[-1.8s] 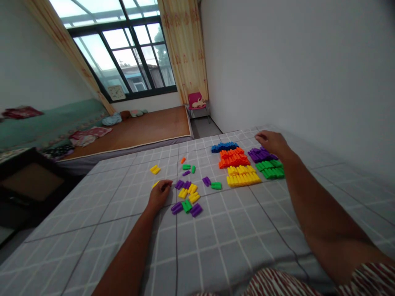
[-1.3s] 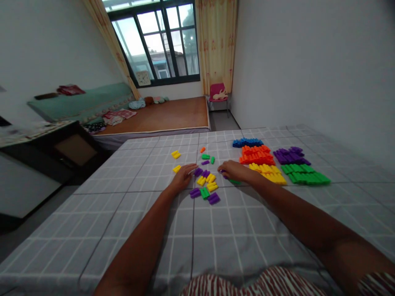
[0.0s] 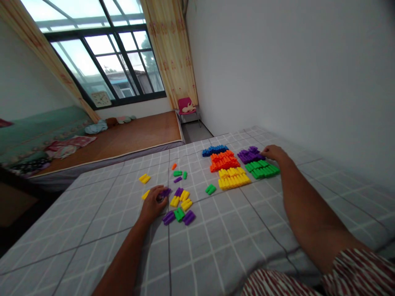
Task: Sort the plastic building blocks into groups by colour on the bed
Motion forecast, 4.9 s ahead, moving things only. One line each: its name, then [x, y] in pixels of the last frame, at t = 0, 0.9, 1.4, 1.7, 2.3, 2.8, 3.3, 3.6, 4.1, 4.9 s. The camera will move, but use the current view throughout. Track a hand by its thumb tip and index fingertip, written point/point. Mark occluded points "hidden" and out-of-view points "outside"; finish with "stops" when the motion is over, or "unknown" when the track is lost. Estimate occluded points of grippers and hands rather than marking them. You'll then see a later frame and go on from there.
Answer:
purple block: [165, 193] [205, 159] [261, 152] hidden hidden hidden hidden hidden hidden hidden
purple block: [179, 192] [179, 192] [179, 192] [179, 192] [179, 192] [186, 183] [215, 157] [242, 146] [243, 154] hidden
purple block: [169, 218] [169, 218] [169, 218] [169, 218] [160, 198] stops
yellow block: [175, 201] [175, 201] [175, 201] [175, 201] [170, 194] [169, 200] [167, 206] stops
left hand: [166, 198]/[167, 190] [166, 191]/[167, 183] [163, 196]/[165, 190] [165, 196]/[168, 191] [165, 196]/[168, 186] [185, 188]/[188, 180] [170, 183]/[170, 178] [162, 186]/[162, 182] [163, 187]/[164, 184] [191, 217]/[197, 207]
right hand: [260, 154]/[263, 156] [208, 161]/[209, 159] [263, 153]/[266, 154] unknown

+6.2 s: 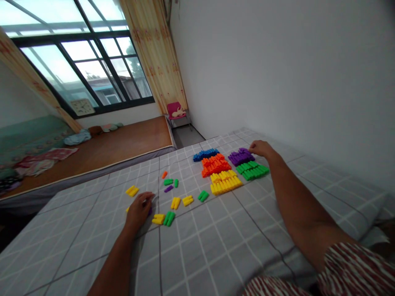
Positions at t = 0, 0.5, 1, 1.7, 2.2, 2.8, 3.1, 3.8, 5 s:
purple block: [150, 210] [150, 210] [150, 210] [189, 189] [241, 152] hidden hidden hidden hidden
yellow block: [132, 191] [132, 191] [132, 191] [132, 191] [132, 191] [132, 191] [134, 193] [184, 172] [231, 172]
left hand: [152, 199]/[154, 196] [135, 199]/[138, 195] [141, 217]/[144, 208] [182, 202]/[182, 187] [155, 195]/[156, 191] [131, 203]/[130, 197] [134, 198]/[134, 189] [182, 179]/[182, 172] [137, 198]/[137, 194]
right hand: [250, 151]/[251, 151] [247, 147]/[249, 148] [227, 154]/[229, 154] [193, 185]/[195, 183] [241, 155]/[247, 155] [228, 155]/[232, 155] [220, 163]/[223, 162] [204, 172]/[198, 162] [236, 176]/[231, 170]

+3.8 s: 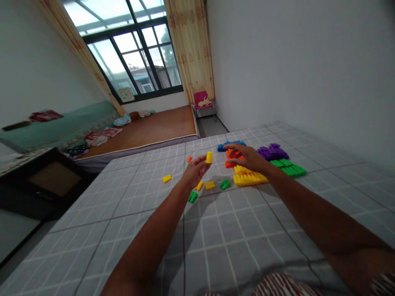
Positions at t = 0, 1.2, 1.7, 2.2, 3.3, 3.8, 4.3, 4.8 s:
yellow block: [209, 157] [258, 165] hidden hidden hidden hidden hidden hidden
yellow block: [167, 178] hidden [165, 179] [194, 168] [247, 170] hidden hidden hidden
yellow block: [199, 186] [199, 186] [199, 186] [199, 186] [199, 186] [200, 183] [201, 185] [210, 176]
yellow block: [210, 186] [210, 186] [210, 186] [210, 186] [210, 186] [209, 185] [216, 183] [256, 166]
left hand: [206, 163]/[207, 157] [166, 174]/[166, 170] [163, 177]/[165, 172] [196, 168]/[193, 164] [190, 181]/[191, 178] [203, 187]/[204, 180] [196, 185]/[207, 184] [214, 181]/[213, 172]
right hand: [229, 160]/[224, 149] [262, 170]/[257, 164] unknown

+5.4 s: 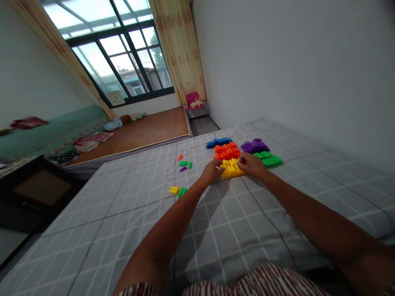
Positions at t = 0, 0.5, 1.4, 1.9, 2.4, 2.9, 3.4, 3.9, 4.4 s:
yellow block: [175, 191] [175, 191] [175, 188] [176, 184] [202, 170] [219, 165] hidden hidden hidden
green block: [182, 192] [182, 192] [182, 194] [226, 162] [266, 147] [270, 156] hidden hidden hidden
green block: [214, 178] [214, 178] [214, 178] [214, 178] [214, 178] [214, 178] [214, 178] [214, 178] [233, 169]
left hand: [224, 169]/[223, 165] [223, 175]/[222, 166] [174, 193]/[177, 185] [176, 189]/[179, 184] [200, 175]/[205, 169] [217, 170]/[221, 164] [240, 164]/[248, 162] [216, 153]/[223, 153] [181, 169]/[183, 165]
right hand: [239, 163]/[241, 164] [240, 171]/[240, 166] [187, 197]/[179, 196] [225, 165]/[225, 162] [264, 149]/[266, 148] [263, 158]/[268, 155] [263, 149]/[262, 149] [262, 148]/[260, 146] [212, 183]/[208, 186]

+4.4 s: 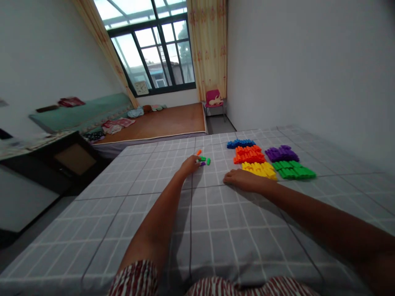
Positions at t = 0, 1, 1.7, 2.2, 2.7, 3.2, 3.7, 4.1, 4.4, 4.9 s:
green block: [256, 173] [299, 160] hidden hidden hidden hidden hidden hidden hidden hidden
green block: [202, 159] [251, 151] [290, 162] [291, 163] hidden hidden hidden hidden hidden hidden
narrow green block: [209, 161] [209, 161] [209, 161] [209, 161] [209, 161] [209, 161] [208, 164] [245, 152] [283, 144] [284, 162]
narrow purple block: [202, 164] [202, 164] [202, 164] [202, 164] [202, 164] [201, 163] [194, 161] [197, 161] stops
left hand: [200, 164]/[201, 160] [249, 156]/[249, 150] [294, 164]/[287, 159] [288, 163]/[285, 162] [212, 143]/[212, 145] [202, 166]/[203, 163] [195, 159]/[197, 156] stops
right hand: [231, 183]/[226, 185] [299, 155]/[301, 155] [306, 161]/[306, 161] [303, 159]/[301, 162] [314, 147]/[311, 146] [218, 183]/[216, 184] [209, 166]/[209, 164] [247, 155]/[242, 150] [284, 149]/[280, 144] [304, 163]/[298, 160]

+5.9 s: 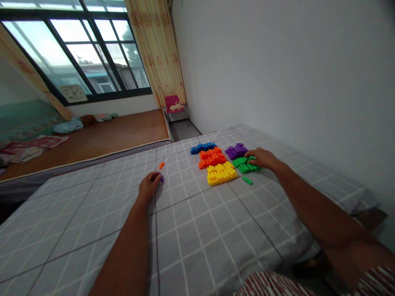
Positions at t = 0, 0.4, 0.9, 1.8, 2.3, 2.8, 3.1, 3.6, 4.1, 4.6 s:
narrow purple block: [161, 178] [161, 179] [162, 178] [164, 179] [164, 180] [165, 178] [164, 179] [173, 169] [202, 156] [230, 149]
narrow orange block: [162, 165] [162, 165] [162, 165] [162, 165] [161, 170] [206, 147] [218, 151] hidden hidden hidden
left hand: [160, 177]/[160, 175] [160, 177]/[160, 175] [160, 177]/[160, 175] [167, 183]/[165, 178] [167, 185]/[166, 181] [166, 183]/[165, 180] [166, 183]/[164, 180] [174, 174]/[174, 168] [205, 161]/[203, 154] [227, 150]/[227, 146]
right hand: [249, 163]/[245, 158] [254, 166]/[256, 163] [249, 173]/[249, 171] [205, 179]/[205, 179] [161, 169]/[161, 169] [205, 151]/[206, 149] [220, 153]/[219, 152] [220, 150]/[218, 150] [247, 137]/[244, 136] [260, 136]/[256, 134]

